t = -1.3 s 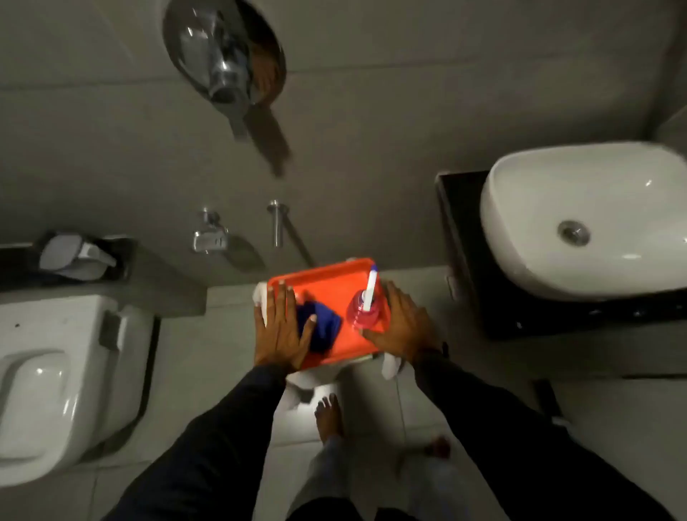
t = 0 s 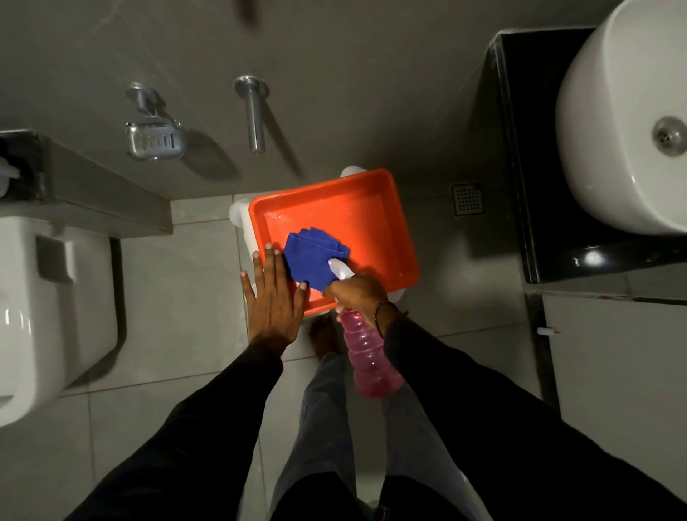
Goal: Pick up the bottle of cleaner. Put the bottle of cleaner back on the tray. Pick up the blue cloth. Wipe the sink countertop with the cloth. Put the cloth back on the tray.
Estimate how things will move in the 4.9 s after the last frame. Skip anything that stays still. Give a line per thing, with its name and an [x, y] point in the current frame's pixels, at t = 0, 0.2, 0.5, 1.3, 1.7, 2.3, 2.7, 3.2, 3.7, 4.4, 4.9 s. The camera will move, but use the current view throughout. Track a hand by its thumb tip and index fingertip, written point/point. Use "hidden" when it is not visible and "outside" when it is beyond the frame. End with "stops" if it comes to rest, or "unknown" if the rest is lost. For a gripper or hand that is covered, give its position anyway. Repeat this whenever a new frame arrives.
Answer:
pink spray bottle: [365, 342] [370, 315] [383, 242] [382, 227] stops
folded blue cloth: [315, 258] [315, 258] [315, 258] [321, 258] [331, 274] [543, 314] [625, 271] [564, 267] outside [617, 271] [560, 277]
left hand: [302, 282]/[275, 252] [304, 282]/[275, 252] [305, 283]/[275, 252] [304, 254]/[296, 225] [317, 275]/[318, 258] [535, 309]/[533, 300] [618, 176]/[602, 170] [643, 138]/[625, 93] [656, 135]/[629, 90] [657, 138]/[612, 99] [572, 280]/[557, 269]
right hand: [322, 292]/[330, 297] [338, 260]/[341, 258] [381, 196]/[386, 203] [330, 269]/[336, 270] [345, 275]/[346, 266] [576, 319]/[563, 302] [631, 303]/[643, 283] [601, 310]/[587, 273] outside [632, 302]/[622, 261] [598, 288]/[578, 266]

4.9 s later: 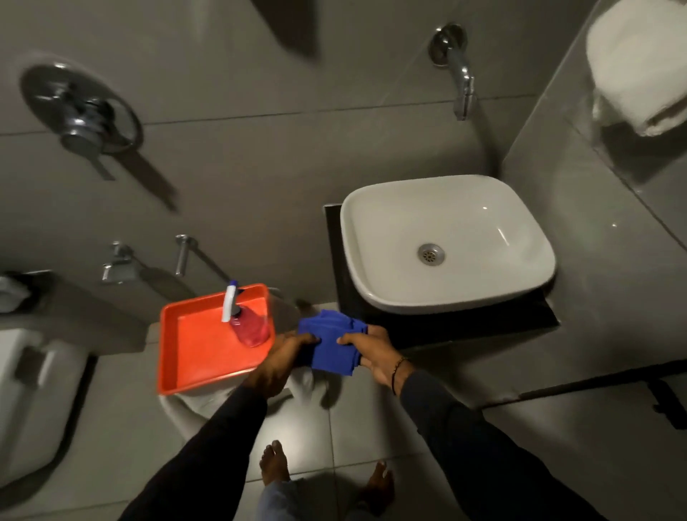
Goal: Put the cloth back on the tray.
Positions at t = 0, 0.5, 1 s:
folded blue cloth: [331, 342] [204, 373] [201, 348]
left hand: [315, 337]/[322, 335] [189, 371]/[188, 371] [176, 354]/[185, 339]
right hand: [338, 344]/[340, 332] [209, 369]/[221, 364] [214, 363]/[213, 361]

